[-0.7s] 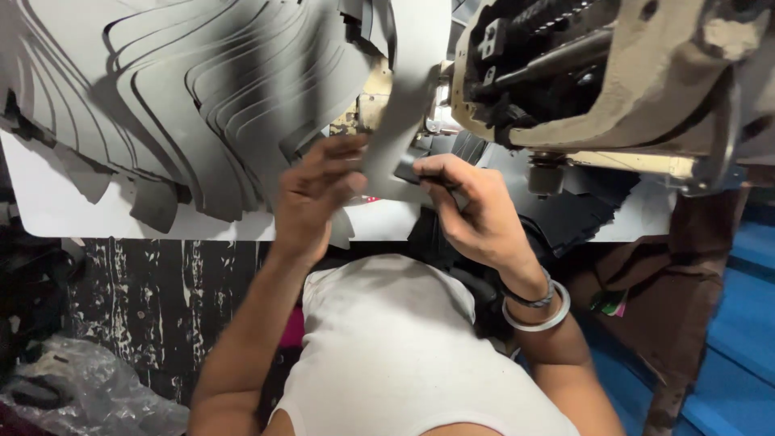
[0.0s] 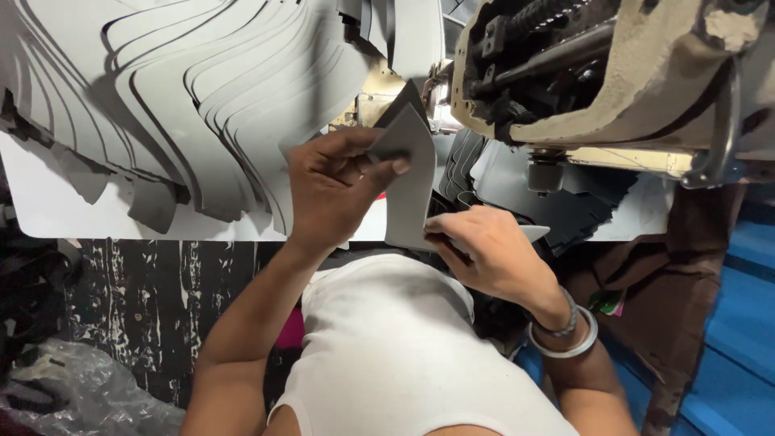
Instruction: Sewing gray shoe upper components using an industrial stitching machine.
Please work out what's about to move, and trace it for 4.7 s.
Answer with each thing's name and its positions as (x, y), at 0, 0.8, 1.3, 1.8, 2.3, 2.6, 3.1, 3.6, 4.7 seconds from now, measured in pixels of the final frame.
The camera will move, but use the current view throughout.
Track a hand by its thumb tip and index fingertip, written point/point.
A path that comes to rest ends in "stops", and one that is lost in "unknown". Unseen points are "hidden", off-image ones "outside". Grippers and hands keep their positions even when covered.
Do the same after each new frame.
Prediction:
gray curved shoe upper piece: (409, 188) (385, 205) (371, 184) (408, 142) (411, 91) (414, 67) (405, 67) (415, 27) (392, 24)
left hand: (401, 166)/(396, 140) (406, 154)/(410, 121) (404, 127)/(411, 88) (400, 128)/(406, 100) (409, 163)/(406, 147) (404, 116)/(402, 95) (396, 145)/(401, 123) (394, 151)/(404, 124) (289, 135)/(259, 102)
right hand: (432, 249)/(430, 233) (374, 281)/(371, 267) (371, 261)/(368, 247) (434, 206)/(428, 195) (482, 128)/(452, 109) (503, 120)/(451, 117) (426, 182)/(430, 166) (415, 174)/(409, 175) (524, 174)/(546, 158)

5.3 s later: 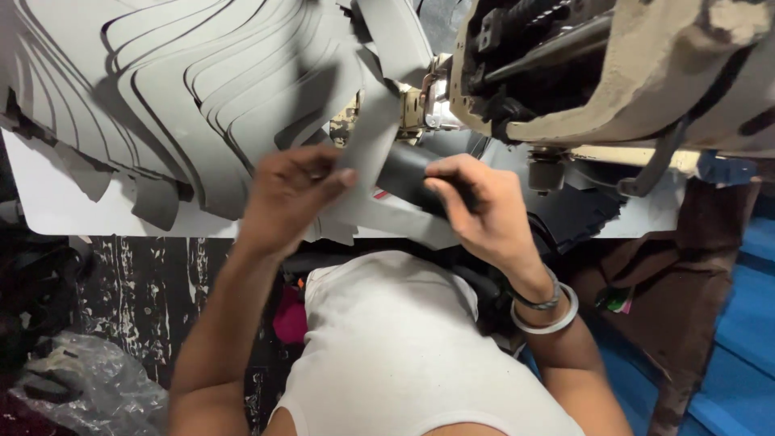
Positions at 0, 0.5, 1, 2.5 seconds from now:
gray curved shoe upper piece: (366, 155) (396, 172) (409, 193) (392, 167)
black shoe lining piece: (409, 176) (392, 82) hidden hidden
left hand: (346, 175)/(351, 155) (389, 176)/(399, 161) (407, 170)/(406, 144) (407, 98)/(399, 47)
right hand: (436, 184)/(433, 172) (424, 233)/(420, 228) (411, 267)/(418, 260) (399, 236)/(401, 229)

